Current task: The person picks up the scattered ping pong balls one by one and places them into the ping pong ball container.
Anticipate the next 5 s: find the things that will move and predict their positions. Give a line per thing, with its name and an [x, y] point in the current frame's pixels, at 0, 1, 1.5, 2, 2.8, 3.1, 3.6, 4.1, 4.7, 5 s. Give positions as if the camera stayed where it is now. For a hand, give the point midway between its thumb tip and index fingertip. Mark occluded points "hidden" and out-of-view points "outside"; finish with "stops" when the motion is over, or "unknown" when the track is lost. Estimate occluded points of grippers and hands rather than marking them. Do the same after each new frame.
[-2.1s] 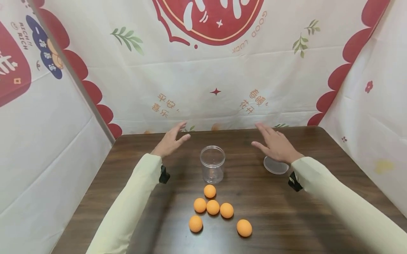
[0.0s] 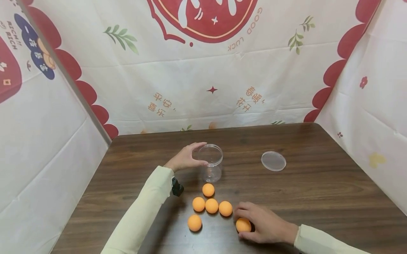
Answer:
orange ping pong ball: [244, 225] [246, 228] [247, 202] [239, 169] [217, 146] [215, 149] [215, 151] [215, 151] [214, 170] [214, 170]
right hand: [242, 228] [245, 235] [246, 207] [240, 175] [219, 151] [217, 153] stops

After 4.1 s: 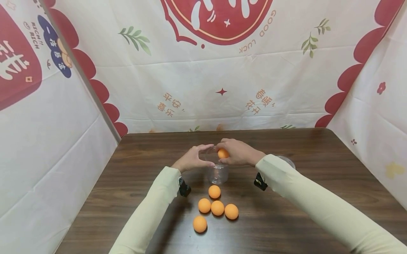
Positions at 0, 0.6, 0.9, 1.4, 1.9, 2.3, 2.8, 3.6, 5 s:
orange ping pong ball: [223, 153] [222, 173] stops
right hand: [224, 157] [224, 157] [224, 158] [224, 158] [227, 156] [232, 160] [235, 178] [233, 198] [237, 225]

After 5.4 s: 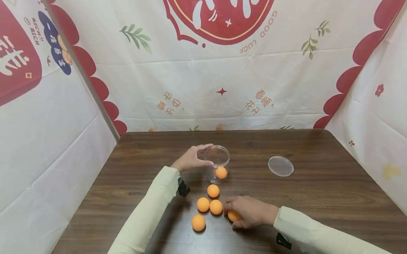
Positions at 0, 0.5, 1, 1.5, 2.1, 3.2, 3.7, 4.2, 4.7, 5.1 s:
orange ping pong ball: [234, 215] [234, 198] [234, 181] [235, 163] [229, 152] [221, 153] [221, 154] [221, 154] [212, 165] [212, 165]
right hand: [235, 222] [235, 202] [233, 185] [234, 166] [229, 156] [220, 156] stops

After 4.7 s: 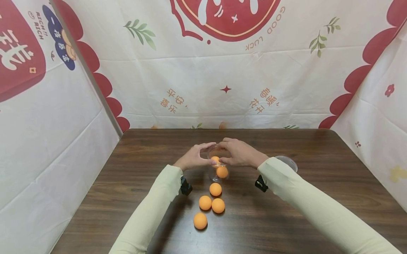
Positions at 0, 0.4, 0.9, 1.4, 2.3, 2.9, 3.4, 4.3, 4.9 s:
orange ping pong ball: [218, 205] [218, 205] [218, 205] [218, 205] [218, 205] [218, 206] [222, 209] [225, 203] [230, 168]
right hand: [224, 156] [224, 156] [227, 155] [229, 161] [225, 196] [222, 208] [222, 212] [225, 206] [230, 173]

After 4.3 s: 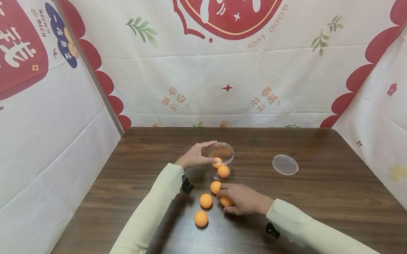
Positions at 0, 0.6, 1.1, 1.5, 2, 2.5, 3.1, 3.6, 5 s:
orange ping pong ball: [226, 201] [231, 167] [229, 152] [227, 148] [226, 151] [226, 151] [226, 153] [225, 160] [225, 160]
right hand: [227, 205] [231, 172] [228, 157] [227, 153] [226, 154] [225, 154] [225, 154] [226, 153] [232, 152]

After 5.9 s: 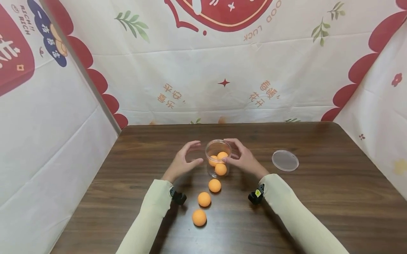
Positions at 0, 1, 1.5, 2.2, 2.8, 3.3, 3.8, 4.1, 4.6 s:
orange ping pong ball: [199, 217] [199, 217] [198, 219] [201, 209] [195, 177] [202, 161] [210, 151] [212, 149] [215, 149]
left hand: [209, 152] [212, 213] [211, 222] [212, 211] [207, 179] [215, 162] [220, 153] [224, 149] [226, 149]

